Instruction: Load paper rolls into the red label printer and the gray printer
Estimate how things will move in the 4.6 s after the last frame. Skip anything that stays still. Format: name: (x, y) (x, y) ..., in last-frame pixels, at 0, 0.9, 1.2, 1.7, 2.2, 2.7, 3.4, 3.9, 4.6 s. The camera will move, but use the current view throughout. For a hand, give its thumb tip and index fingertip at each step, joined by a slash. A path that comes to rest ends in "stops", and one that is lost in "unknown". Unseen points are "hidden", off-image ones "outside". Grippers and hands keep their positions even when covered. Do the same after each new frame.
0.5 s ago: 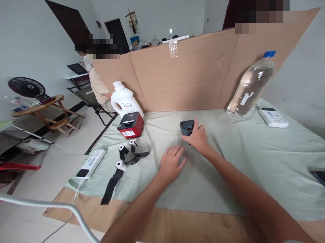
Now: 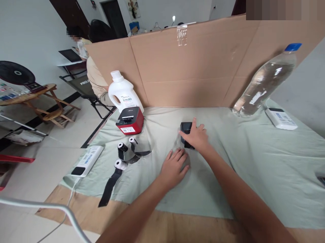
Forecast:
paper roll with crinkled black strip: hidden hidden hidden hidden hidden (188, 127) (174, 121) (146, 136) (139, 138)
paper roll with black strip: (132, 143) (132, 143) (132, 143) (132, 143) (132, 143) (132, 143) (132, 143) (132, 143) (171, 127)
left hand: (188, 166)/(189, 155) (176, 136)/(179, 129) (176, 138)/(181, 130) (175, 137)/(181, 131) (176, 136)/(180, 129) (176, 136)/(180, 129) (176, 136)/(178, 133) (182, 138)/(181, 134) (179, 136)/(178, 131)
right hand: (179, 131)/(194, 119) (195, 124)/(192, 121) (196, 123)/(191, 123) (196, 124)/(194, 121) (196, 127)/(193, 120) (191, 127)/(190, 126) (173, 119)/(176, 115) (144, 135)/(142, 130) (164, 129)/(164, 124)

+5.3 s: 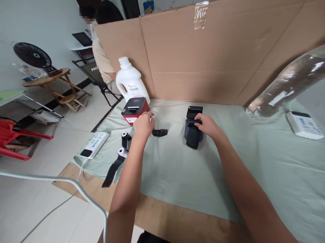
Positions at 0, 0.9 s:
paper roll with crinkled black strip: (152, 127) (142, 134)
left hand: (153, 119)/(155, 115) (139, 135)/(144, 130)
right hand: (196, 124)/(194, 120) (203, 115)/(204, 115)

